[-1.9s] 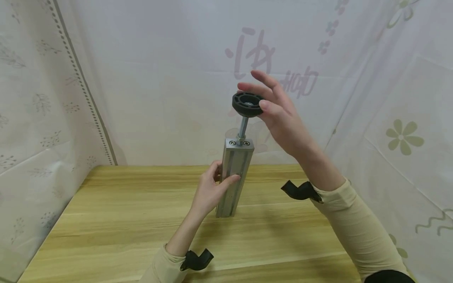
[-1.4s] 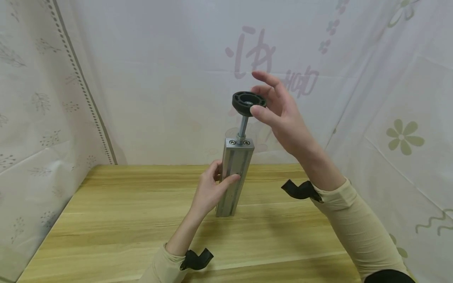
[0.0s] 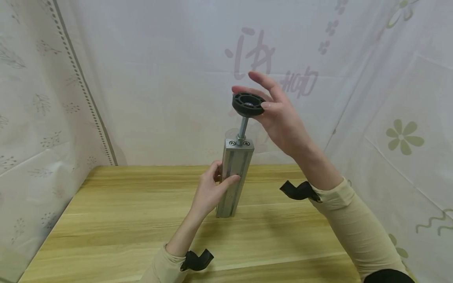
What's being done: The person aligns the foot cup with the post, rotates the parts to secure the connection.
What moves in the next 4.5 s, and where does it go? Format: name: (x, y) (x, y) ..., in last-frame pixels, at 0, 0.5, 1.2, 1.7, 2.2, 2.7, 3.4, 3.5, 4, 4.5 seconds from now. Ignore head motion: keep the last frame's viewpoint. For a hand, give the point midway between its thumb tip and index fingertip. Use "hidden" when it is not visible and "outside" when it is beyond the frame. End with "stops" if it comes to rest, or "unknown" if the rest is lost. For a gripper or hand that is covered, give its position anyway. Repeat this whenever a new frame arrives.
left hand: (230, 173) (230, 173) (230, 173) (230, 172) (230, 173) (230, 172) (226, 177) (226, 179) (224, 185) (226, 186)
right hand: (248, 88) (243, 91) (244, 92) (249, 89) (243, 92) (250, 105) (233, 138) (231, 143) (228, 152) (231, 154)

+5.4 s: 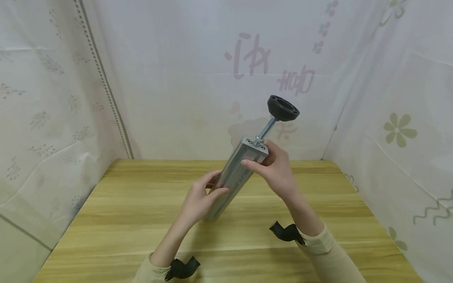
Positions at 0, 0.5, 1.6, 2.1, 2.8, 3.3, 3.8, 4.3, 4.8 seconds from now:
silver aluminum post: (234, 178) (229, 186) (222, 195) (221, 196) (218, 193) (213, 195) stops
black foot cup with threaded stem: (282, 110) (292, 128) (291, 161) (290, 164) (287, 167) (285, 165) (285, 164) (285, 164) (286, 170)
left hand: (222, 182) (217, 187) (212, 192) (210, 191) (218, 189) (231, 189) (231, 187) (229, 187) (229, 190)
right hand: (241, 156) (243, 166) (239, 184) (239, 184) (237, 184) (238, 182) (238, 181) (239, 181) (253, 192)

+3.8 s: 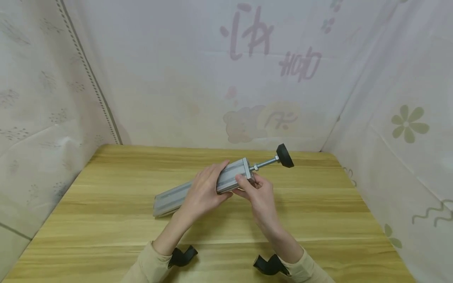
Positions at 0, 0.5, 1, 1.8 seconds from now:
silver aluminum post: (205, 188) (204, 187) (202, 188) (196, 192)
black foot cup with threaded stem: (283, 156) (283, 156) (284, 163) (281, 182)
left hand: (224, 179) (222, 180) (222, 182) (220, 191)
right hand: (232, 174) (233, 174) (247, 186) (280, 163)

